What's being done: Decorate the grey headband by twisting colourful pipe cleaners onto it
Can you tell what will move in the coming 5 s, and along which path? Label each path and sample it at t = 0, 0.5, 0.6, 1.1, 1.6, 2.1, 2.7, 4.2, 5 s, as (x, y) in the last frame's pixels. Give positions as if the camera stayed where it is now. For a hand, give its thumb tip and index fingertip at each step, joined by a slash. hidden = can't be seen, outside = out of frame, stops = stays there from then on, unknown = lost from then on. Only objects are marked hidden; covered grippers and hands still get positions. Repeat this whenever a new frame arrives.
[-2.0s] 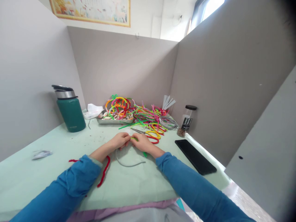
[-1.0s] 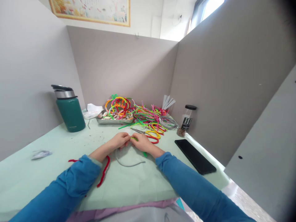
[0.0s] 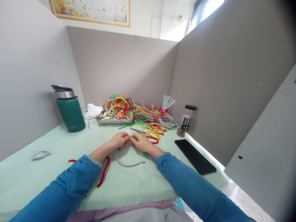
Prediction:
left hand: (132, 137)/(128, 142) (131, 137)/(128, 141) (131, 137)/(128, 141) (131, 135)/(129, 140) (130, 135)/(130, 137) (132, 135)/(130, 138) (132, 135)/(128, 139) (130, 135)/(130, 135) (130, 136)/(131, 137)

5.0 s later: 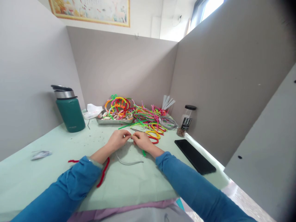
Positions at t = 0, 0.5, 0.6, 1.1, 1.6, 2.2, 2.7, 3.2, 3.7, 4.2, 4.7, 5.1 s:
grey headband partly wrapped in green: (118, 159) (118, 161) (118, 161) (118, 158) (118, 159) (118, 158) (118, 155) (119, 156) (119, 157) (119, 158) (120, 150) (120, 149)
left hand: (130, 137)/(131, 137) (131, 138)/(130, 140) (131, 138)/(131, 140) (130, 135)/(129, 138) (132, 136)/(130, 140) (131, 135)/(129, 139) (129, 134)/(128, 135) (130, 136)/(129, 139) (130, 135)/(130, 139) (131, 136)/(130, 139) (126, 129)/(126, 132) (126, 129)/(126, 132)
right hand: (133, 137)/(132, 141) (132, 138)/(132, 142) (132, 139)/(132, 142) (134, 135)/(132, 139) (133, 137)/(132, 140) (135, 133)/(133, 138) (134, 134)/(132, 138) (134, 135)/(133, 139) (134, 133)/(133, 138) (143, 126)/(142, 130) (155, 127)/(154, 127) (155, 124)/(153, 128)

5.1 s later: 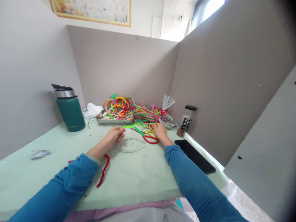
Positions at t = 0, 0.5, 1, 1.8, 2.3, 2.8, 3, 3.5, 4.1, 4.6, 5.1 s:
grey headband partly wrapped in green: (120, 148) (120, 155) (119, 158) stops
pink pipe cleaner: (156, 120) (144, 124) (139, 124) (138, 129) (141, 127) (139, 125) (141, 127) (136, 132) (137, 129) (138, 128) (141, 129)
left hand: (125, 129)/(125, 131) (131, 134)/(130, 137) (130, 135)/(127, 139) (134, 136)/(132, 139) (136, 141)/(132, 144) (133, 138)/(129, 142) (132, 139)/(129, 144) (135, 137)/(134, 143) (135, 137)/(133, 140) (135, 137)/(138, 139) (135, 138)/(139, 142)
right hand: (154, 124)/(153, 127) (140, 127)/(136, 129) (135, 131)/(130, 132) (134, 132)/(135, 136) (143, 127)/(140, 127) (142, 125)/(138, 127) (144, 123)/(142, 126) (137, 129)/(135, 133) (134, 132)/(137, 137) (137, 129)/(137, 133) (146, 122)/(143, 127)

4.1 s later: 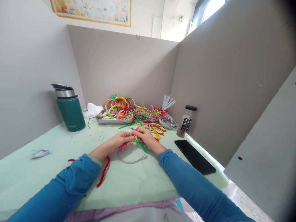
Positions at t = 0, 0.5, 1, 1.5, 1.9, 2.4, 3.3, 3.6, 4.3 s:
pink pipe cleaner: (137, 129) (139, 129) (142, 129) (142, 118) (143, 119) (142, 117) (144, 118) (144, 117) (146, 117)
left hand: (135, 137)/(133, 140) (135, 137)/(138, 140) (136, 138)/(140, 142) (134, 135)/(137, 140) (135, 136)/(137, 140) (134, 135)/(136, 140) (134, 135)/(135, 141) stops
right hand: (134, 132)/(137, 137) (137, 129)/(137, 133) (146, 122)/(144, 127) (143, 124)/(140, 128) (135, 134)/(134, 136) (135, 135)/(134, 137) (135, 131)/(138, 136) stops

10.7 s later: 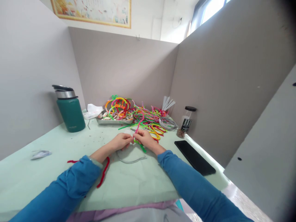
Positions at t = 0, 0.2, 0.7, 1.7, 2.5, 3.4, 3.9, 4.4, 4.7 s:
pink pipe cleaner: (142, 118) (140, 120) (139, 120) (139, 120) (137, 121) (135, 123) (135, 123) (133, 125) (132, 125)

